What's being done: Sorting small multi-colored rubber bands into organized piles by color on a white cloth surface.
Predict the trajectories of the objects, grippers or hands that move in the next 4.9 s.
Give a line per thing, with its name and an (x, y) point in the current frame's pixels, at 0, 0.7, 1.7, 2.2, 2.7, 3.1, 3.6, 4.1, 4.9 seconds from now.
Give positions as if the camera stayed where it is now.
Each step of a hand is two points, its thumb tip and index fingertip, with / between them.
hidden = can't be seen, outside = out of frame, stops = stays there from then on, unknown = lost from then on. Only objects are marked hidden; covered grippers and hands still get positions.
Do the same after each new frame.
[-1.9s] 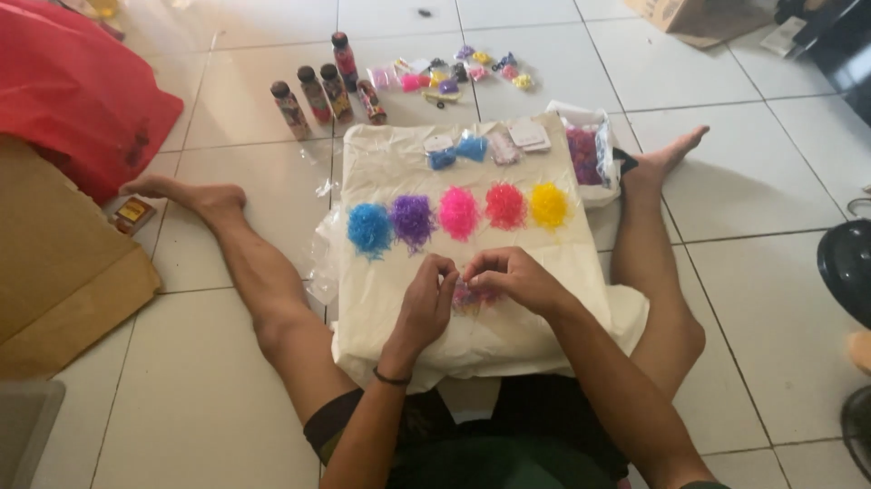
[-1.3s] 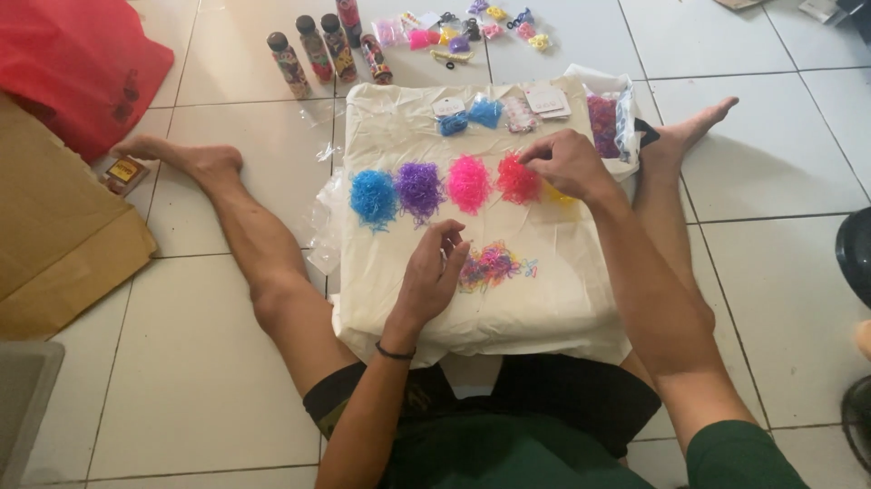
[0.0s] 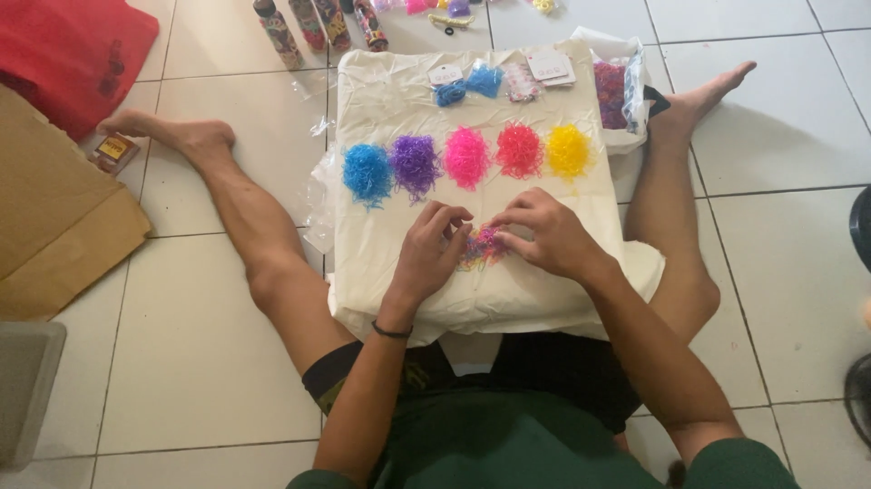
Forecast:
small red rubber band: hidden (481, 229) (471, 224) (485, 211) (528, 125) (535, 131) (525, 127) hidden hidden
left hand: (469, 226)/(472, 218) (481, 232)/(476, 224) (470, 223)/(472, 221) (467, 218)/(470, 215) (458, 217)/(456, 201) (464, 218)/(464, 200) (465, 219)/(465, 203) (462, 215)/(464, 197) (463, 221)/(468, 211)
right hand: (499, 239)/(494, 224) (488, 234)/(485, 228) (477, 234)/(476, 230) (488, 210)/(489, 206) (533, 134)/(531, 125) (540, 142)/(537, 133) (532, 136)/(529, 129) (481, 141)/(474, 126) (498, 248)/(497, 223)

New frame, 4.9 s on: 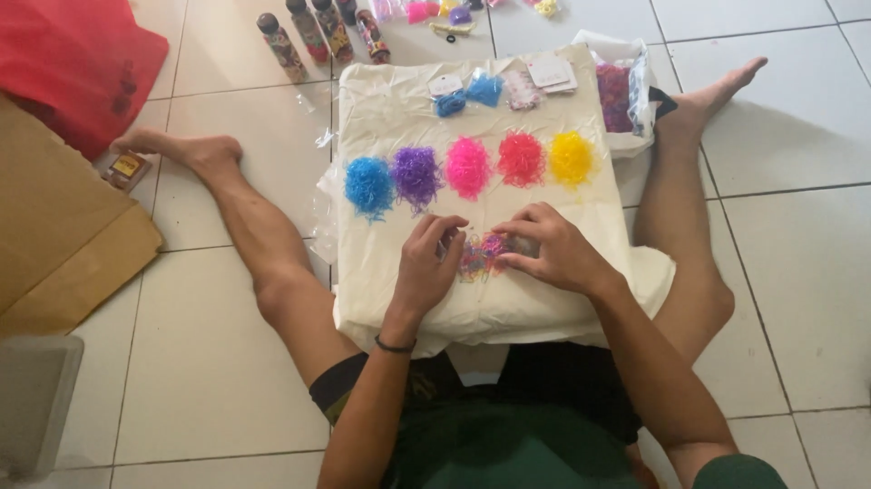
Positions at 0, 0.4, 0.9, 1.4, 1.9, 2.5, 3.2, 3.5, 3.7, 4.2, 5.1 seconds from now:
pile of mixed-color rubber bands: (482, 257) (487, 256) (487, 256) (490, 258) (490, 258) (490, 258) (490, 258) (509, 255) (519, 257) hidden hidden
left hand: (462, 235)/(467, 224) (487, 256)/(484, 239) (483, 249)/(478, 244) (480, 246)/(478, 243) (472, 240)/(470, 237) (456, 229)/(462, 222) (480, 258)/(486, 227) (522, 270)/(519, 238) (530, 275)/(527, 235) (512, 262)/(512, 256) (545, 283)/(546, 257)
right hand: (499, 261)/(498, 235) (497, 256)/(495, 242) (495, 260)/(496, 243) (488, 252)/(488, 244) (519, 173)/(523, 166) (507, 178)/(507, 169) (523, 238)/(521, 232) (522, 234)/(520, 230) (530, 222)/(530, 221) (534, 222)/(534, 223) (545, 220)/(545, 221)

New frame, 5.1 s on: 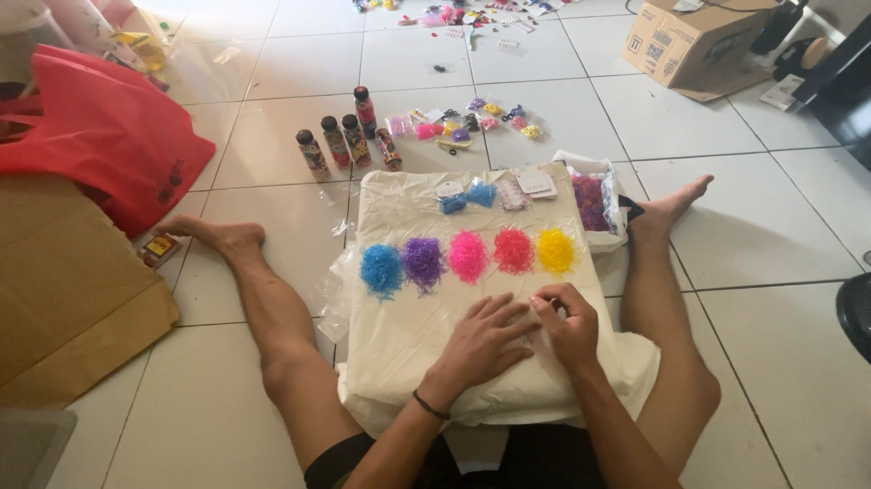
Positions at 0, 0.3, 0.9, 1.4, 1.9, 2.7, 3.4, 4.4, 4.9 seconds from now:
left hand: (535, 354)/(535, 331) (522, 344)/(523, 338) (512, 334)/(514, 314) (469, 320)/(468, 306) (477, 339)/(469, 328) (458, 328)/(456, 323) (454, 327)/(455, 314) (478, 294)/(470, 283) (460, 312)/(464, 307)
right hand: (533, 299)/(534, 300) (538, 298)/(538, 298) (534, 298)/(538, 297) (507, 315)/(508, 312) (502, 311)/(502, 307) (507, 315)/(509, 311) (506, 316)/(505, 311) (496, 288)/(496, 287) (493, 316)/(488, 315)

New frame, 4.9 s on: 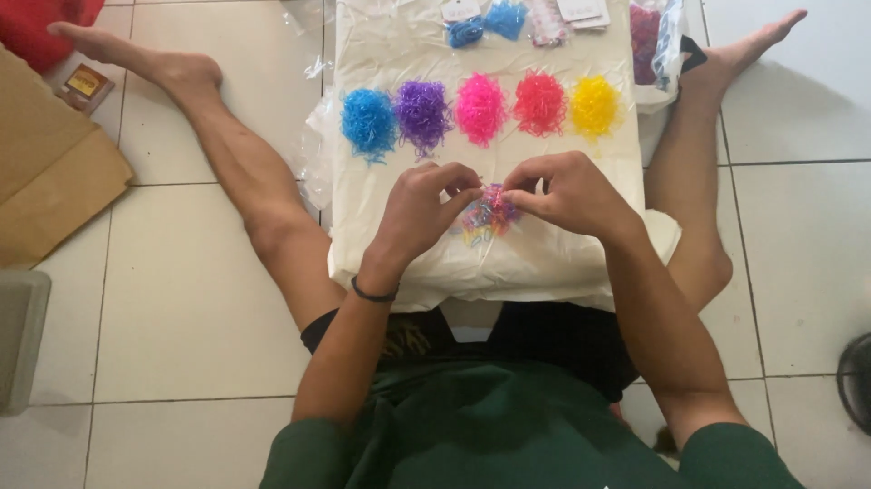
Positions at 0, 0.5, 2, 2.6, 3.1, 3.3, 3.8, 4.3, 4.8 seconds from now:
small pink rubber band: hidden hidden (501, 151) (502, 84) hidden hidden hidden hidden hidden
left hand: (472, 190)/(478, 183) (443, 213)/(453, 203) (466, 174)/(467, 167) (457, 197)/(464, 188) (463, 197)/(474, 182) (463, 203)/(469, 191) (474, 202)/(480, 190) (477, 208)/(482, 201) (501, 206)/(498, 206)
right hand: (514, 196)/(507, 194) (529, 193)/(525, 189) (508, 156)/(508, 148) (511, 90)/(509, 87) (511, 206)/(512, 182) (514, 205)/(517, 185) (516, 208)/(518, 190) (514, 214)/(514, 200) (510, 216)/(513, 203)

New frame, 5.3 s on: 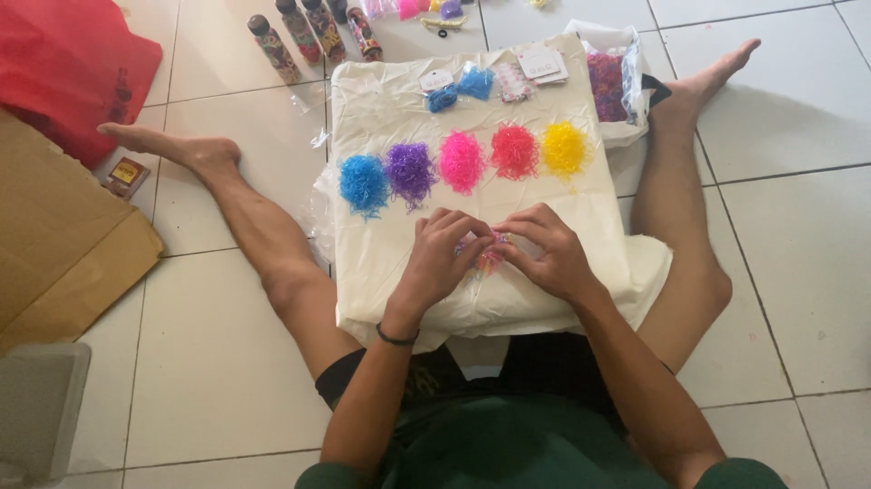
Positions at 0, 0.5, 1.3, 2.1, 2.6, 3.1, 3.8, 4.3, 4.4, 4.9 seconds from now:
left hand: (490, 240)/(490, 239) (485, 235)/(487, 230) (486, 242)/(483, 239) (483, 218)/(481, 217) (486, 222)/(479, 212) (475, 230)/(478, 223) (480, 213)/(479, 212) (478, 215)/(473, 215) (475, 218)/(474, 216) (484, 203)/(477, 204)
right hand: (496, 250)/(496, 233) (509, 237)/(506, 230) (507, 235)/(505, 227) (487, 225)/(484, 214) (492, 214)/(492, 211) (501, 206)/(500, 204) (495, 214)/(484, 216) (487, 215)/(483, 209) (490, 209)/(484, 205) (485, 204)/(482, 203)

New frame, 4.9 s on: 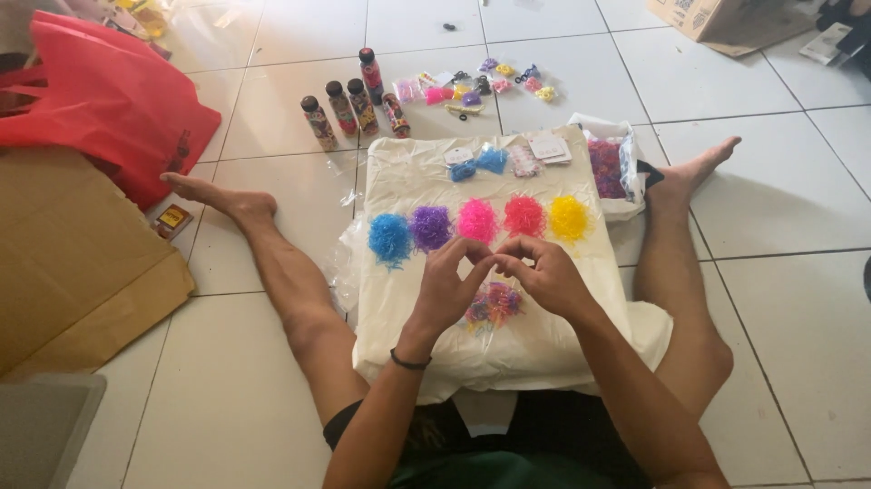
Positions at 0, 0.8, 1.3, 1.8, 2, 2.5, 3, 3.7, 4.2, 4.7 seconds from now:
pile of mixed-color rubber bands: (494, 304) (494, 304) (494, 304) (494, 304) (494, 304) (494, 304) (494, 304) (494, 304) (494, 304) (472, 310)
small purple rubber band: (494, 258) (490, 245) (489, 245) (487, 250) (488, 250) (489, 237) hidden hidden hidden hidden
left hand: (497, 257)/(491, 258) (487, 248)/(487, 247) (489, 249)/(484, 240) (484, 253)/(490, 248) (485, 252)/(486, 252) (488, 244)/(485, 239) (472, 205)/(474, 208) (473, 256)/(475, 245) (458, 297)/(463, 287) (461, 312)/(463, 304)
right hand: (498, 259)/(495, 259) (499, 250)/(500, 240) (490, 247)/(491, 246) (494, 252)/(496, 256) (496, 253)/(498, 255) (497, 240)/(498, 236) (541, 232)/(542, 214) (568, 316)/(567, 300) (519, 303)/(513, 295) (479, 311)/(468, 296)

